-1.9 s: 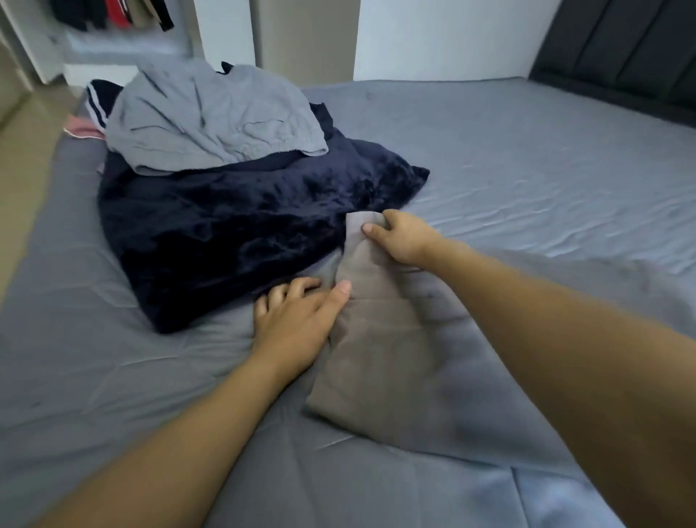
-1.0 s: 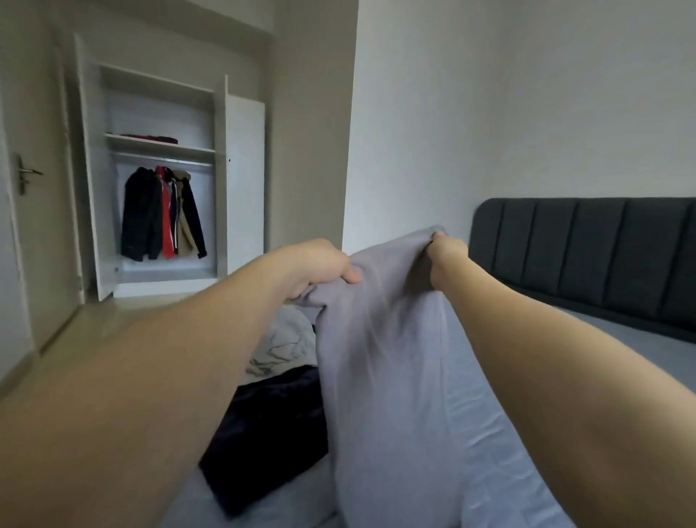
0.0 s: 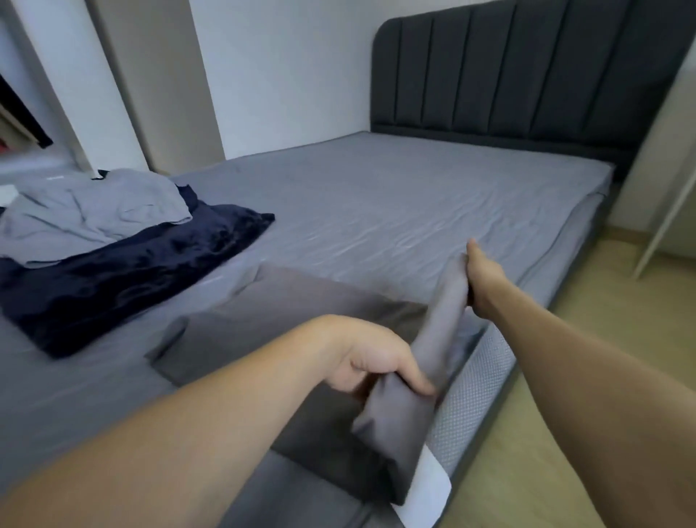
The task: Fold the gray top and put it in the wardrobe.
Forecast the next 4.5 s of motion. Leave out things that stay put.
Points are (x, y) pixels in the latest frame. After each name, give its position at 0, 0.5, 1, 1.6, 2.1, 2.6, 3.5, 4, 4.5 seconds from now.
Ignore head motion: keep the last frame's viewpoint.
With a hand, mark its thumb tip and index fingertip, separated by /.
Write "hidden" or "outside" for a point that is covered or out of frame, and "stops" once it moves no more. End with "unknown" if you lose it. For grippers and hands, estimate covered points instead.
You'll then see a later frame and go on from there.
gray top: (326, 419) (272, 362) (280, 365) (277, 363) (275, 353) (287, 359) (71, 80) hidden outside
left hand: (427, 404)/(427, 407) (197, 333)/(187, 352) (190, 321)/(172, 330) (213, 310)/(197, 343) (233, 294)/(224, 299) (262, 271)/(252, 289) outside unknown
right hand: (470, 238)/(458, 263) (281, 257)/(280, 258) (274, 265)/(293, 268) (268, 260)/(288, 273) (326, 281)/(351, 294) (336, 284)/(352, 305) (160, 32)/(168, 42) unknown

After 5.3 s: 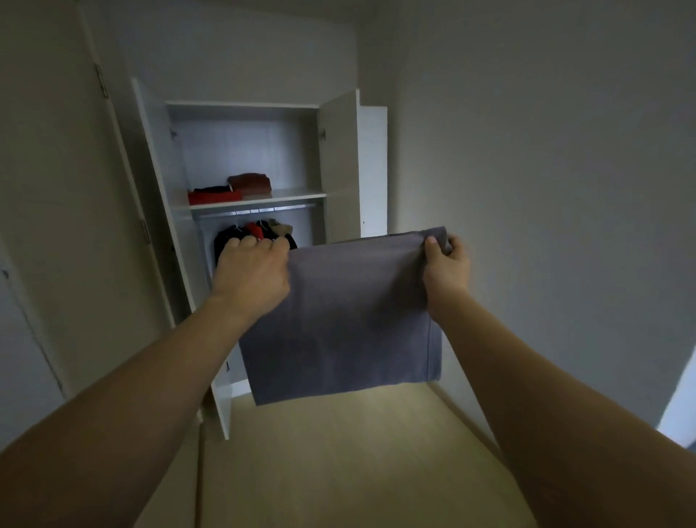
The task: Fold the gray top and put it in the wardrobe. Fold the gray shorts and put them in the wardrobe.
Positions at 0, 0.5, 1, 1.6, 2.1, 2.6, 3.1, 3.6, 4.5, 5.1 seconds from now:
gray top: (346, 318) (281, 220) (264, 193) (270, 176) (273, 199) (271, 197) (275, 194) (263, 191) hidden hidden
left hand: (277, 260)/(273, 261) (244, 206)/(241, 200) (236, 183)/(237, 178) (249, 160)/(247, 158) (264, 194)/(259, 195) (264, 193)/(258, 193) (263, 191)/(257, 192) (297, 189)/(295, 183) (395, 237)/(403, 227) (519, 327)/(533, 318)
right hand: (431, 238)/(431, 237) (325, 189)/(327, 190) (297, 173)/(298, 174) (293, 155)/(294, 156) (276, 191)/(282, 191) (274, 191)/(279, 190) (280, 183)/(284, 186) (308, 192)/(314, 188) (411, 253)/(427, 251) (561, 369)/(602, 362)

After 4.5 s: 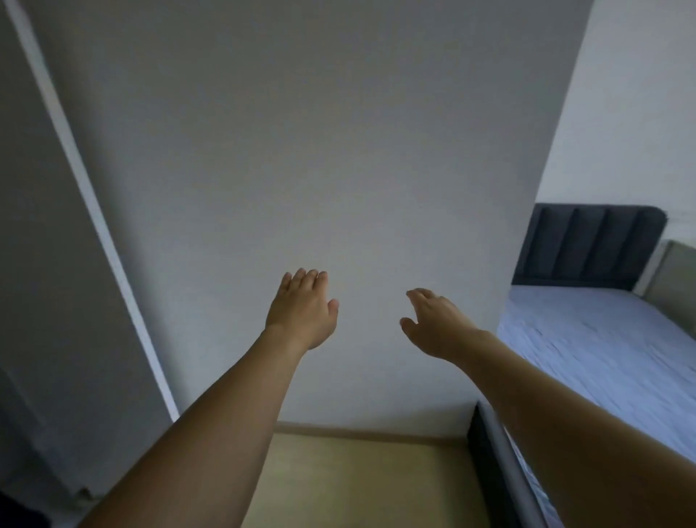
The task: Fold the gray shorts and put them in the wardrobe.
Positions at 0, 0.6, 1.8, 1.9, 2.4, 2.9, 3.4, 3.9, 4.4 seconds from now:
left hand: (333, 294)/(320, 268) (618, 351)/(592, 328) outside outside outside outside outside outside outside
right hand: (404, 316)/(411, 297) outside outside outside outside outside outside outside outside

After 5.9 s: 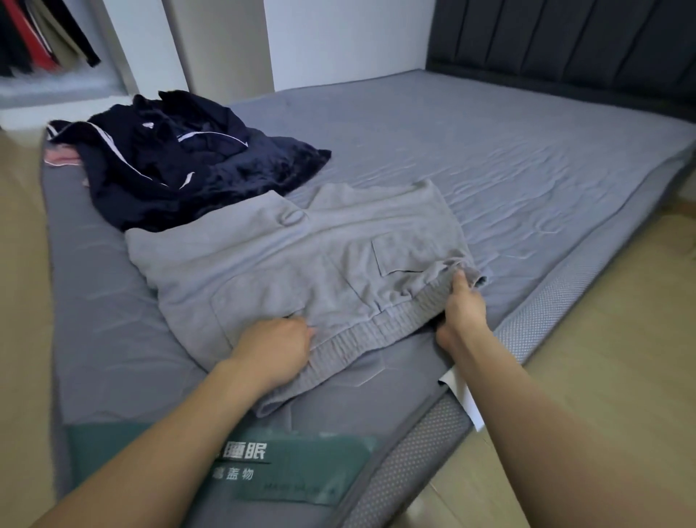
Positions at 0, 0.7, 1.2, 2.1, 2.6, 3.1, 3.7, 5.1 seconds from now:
light gray shorts: (310, 278) (320, 275) (313, 277) (410, 270) (412, 253) (401, 264) (384, 278) hidden
left hand: (311, 324)/(299, 330) (265, 419)/(267, 347) (165, 318)/(171, 311) (435, 193)/(423, 211) (395, 343)/(404, 297) (350, 316)/(361, 306) (352, 209)/(344, 219) unknown
right hand: (456, 270)/(442, 276) (380, 291)/(381, 278) (264, 397)/(270, 349) (502, 280)/(489, 292) (493, 275)/(489, 256) (466, 344)/(459, 318) (443, 204)/(434, 233) unknown

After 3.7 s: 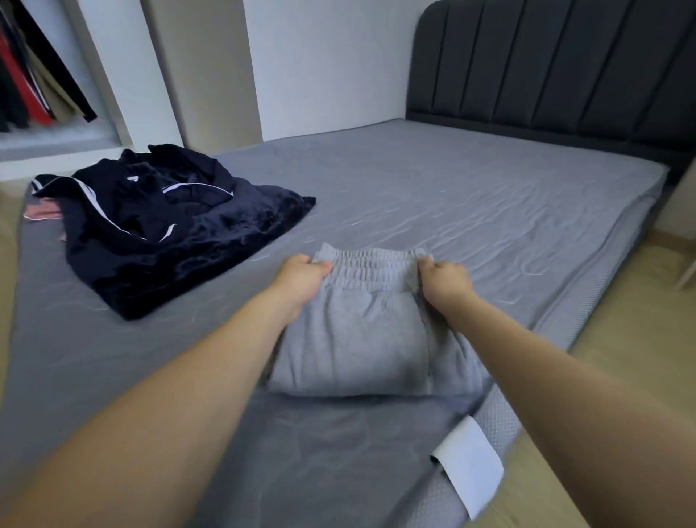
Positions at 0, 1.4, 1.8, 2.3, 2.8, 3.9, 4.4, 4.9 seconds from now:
light gray shorts: (370, 332) hidden outside outside outside outside outside outside

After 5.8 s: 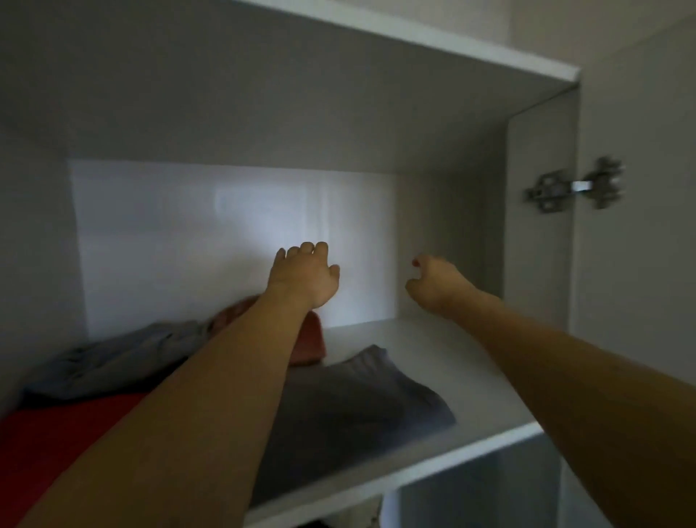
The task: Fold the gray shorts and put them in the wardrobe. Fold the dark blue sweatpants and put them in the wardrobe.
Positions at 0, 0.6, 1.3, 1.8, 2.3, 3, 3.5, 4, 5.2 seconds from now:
left hand: (332, 263)/(320, 248) outside unknown
right hand: (412, 280)/(416, 259) outside unknown

